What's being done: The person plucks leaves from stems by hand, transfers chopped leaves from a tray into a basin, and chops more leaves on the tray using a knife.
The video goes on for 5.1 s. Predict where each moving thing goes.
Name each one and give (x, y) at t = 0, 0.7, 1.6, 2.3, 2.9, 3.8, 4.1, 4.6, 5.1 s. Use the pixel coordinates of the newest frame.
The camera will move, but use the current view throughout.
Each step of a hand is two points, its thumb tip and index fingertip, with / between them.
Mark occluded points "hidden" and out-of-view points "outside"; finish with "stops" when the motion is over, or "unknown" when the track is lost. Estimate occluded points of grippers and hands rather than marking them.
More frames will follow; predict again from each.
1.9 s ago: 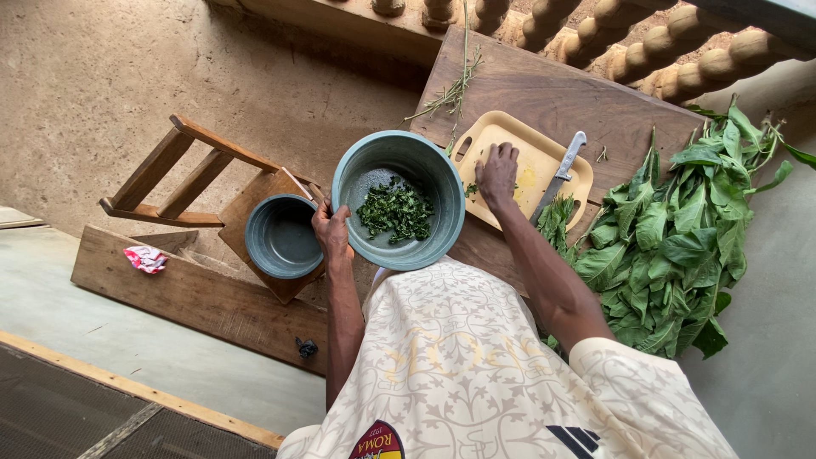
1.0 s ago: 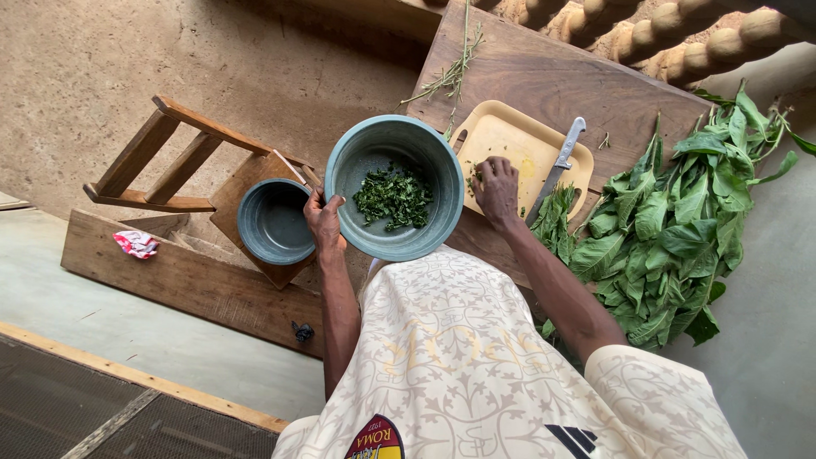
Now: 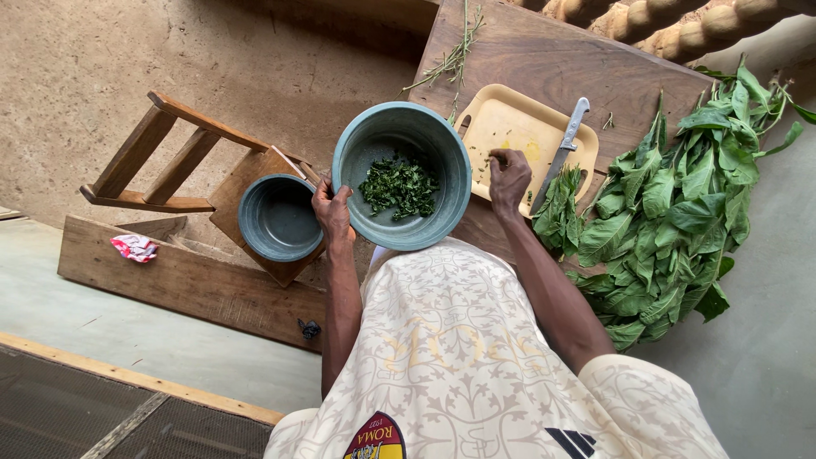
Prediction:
large blue-grey basin: (402, 176) (400, 176) (438, 132) (537, 4) (536, 12) stops
yellow plastic tray: (525, 149) (525, 149) (525, 149) (525, 149) (525, 149) (525, 149) (532, 174) (522, 171) (514, 168)
small bunch of green leaves: (558, 212) (558, 212) (558, 212) (558, 212) (558, 212) (572, 207) (575, 203) (486, 180) (463, 177)
left hand: (346, 188)/(344, 177) (346, 189)/(342, 170) (376, 151)/(373, 148) (472, 14)/(465, 9) (457, 62)/(451, 54) (456, 196)/(452, 178) (454, 201)/(448, 183) (508, 148)/(485, 143) (488, 165)/(493, 145)
right hand: (491, 158)/(491, 154) (506, 175)/(511, 150) (454, 143)/(454, 133) (595, 47)/(611, 40) (624, 63)/(635, 60) (564, 196)/(582, 196) (574, 189)/(595, 185) (488, 161)/(497, 164) (580, 171)/(593, 158)

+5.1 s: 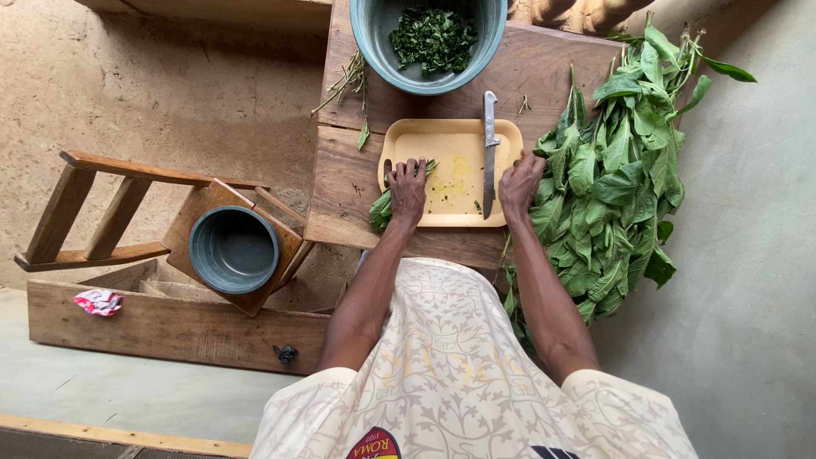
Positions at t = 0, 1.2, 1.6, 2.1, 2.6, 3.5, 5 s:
kitchen knife with grey handle: (490, 152) hidden (376, 168) (373, 168) (372, 171) (378, 177) (379, 181)
yellow plastic tray: (451, 173) (388, 183) stops
small bunch of green leaves: (396, 194) (331, 212) stops
left hand: (421, 177)/(421, 158) (354, 192)/(354, 178) (361, 182)/(355, 171) (359, 180)/(355, 168) (357, 176)/(354, 166) (355, 176)/(349, 169) (358, 176)/(351, 177)
right hand: (512, 167)/(521, 153) (417, 158)/(420, 153) (382, 182)/(385, 178) (385, 189)/(377, 168) (388, 192)/(368, 162) (397, 201)/(374, 172) (394, 203)/(373, 175)

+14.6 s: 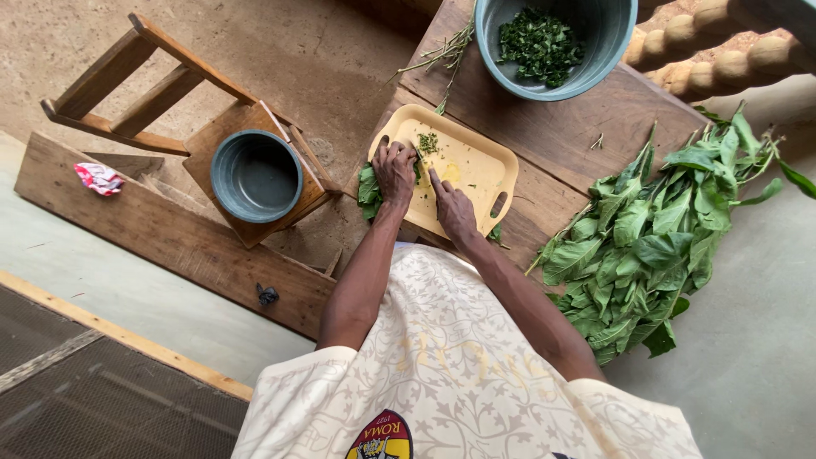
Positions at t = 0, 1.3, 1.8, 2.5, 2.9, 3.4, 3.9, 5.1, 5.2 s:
right hand: (440, 198)/(432, 166) (431, 186)/(427, 155) (430, 189)/(425, 159) (431, 191)/(423, 162) (436, 185)/(428, 156) (433, 187)/(426, 157) (435, 194)/(427, 164) (438, 181)/(433, 152) (435, 184)/(430, 154)

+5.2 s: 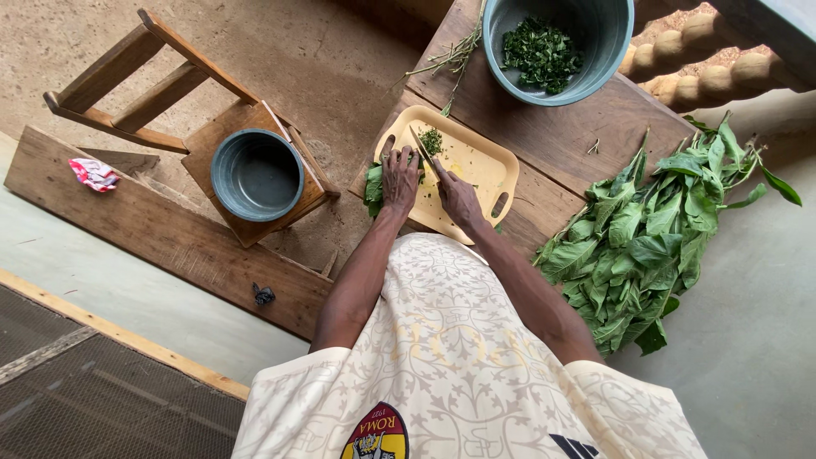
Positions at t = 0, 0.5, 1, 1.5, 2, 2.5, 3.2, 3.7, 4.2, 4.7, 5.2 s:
left hand: (421, 171)/(415, 154) (413, 162)/(413, 158) (413, 161)/(415, 160) (416, 161)/(417, 156) (413, 160)/(414, 154) (413, 160)/(413, 155) (406, 162)/(410, 159) (408, 161)/(410, 157) (412, 157)/(409, 155) (413, 164)/(406, 159) (417, 164)/(414, 158)
right hand: (440, 186)/(437, 156) (438, 188)/(435, 159) (439, 189)/(431, 158) (446, 195)/(438, 165) (451, 200)/(443, 169) (438, 190)/(434, 160) (439, 193)/(431, 164) (440, 194)/(430, 164) (438, 180)/(432, 152) (438, 188)/(432, 160) (436, 187)/(430, 157)

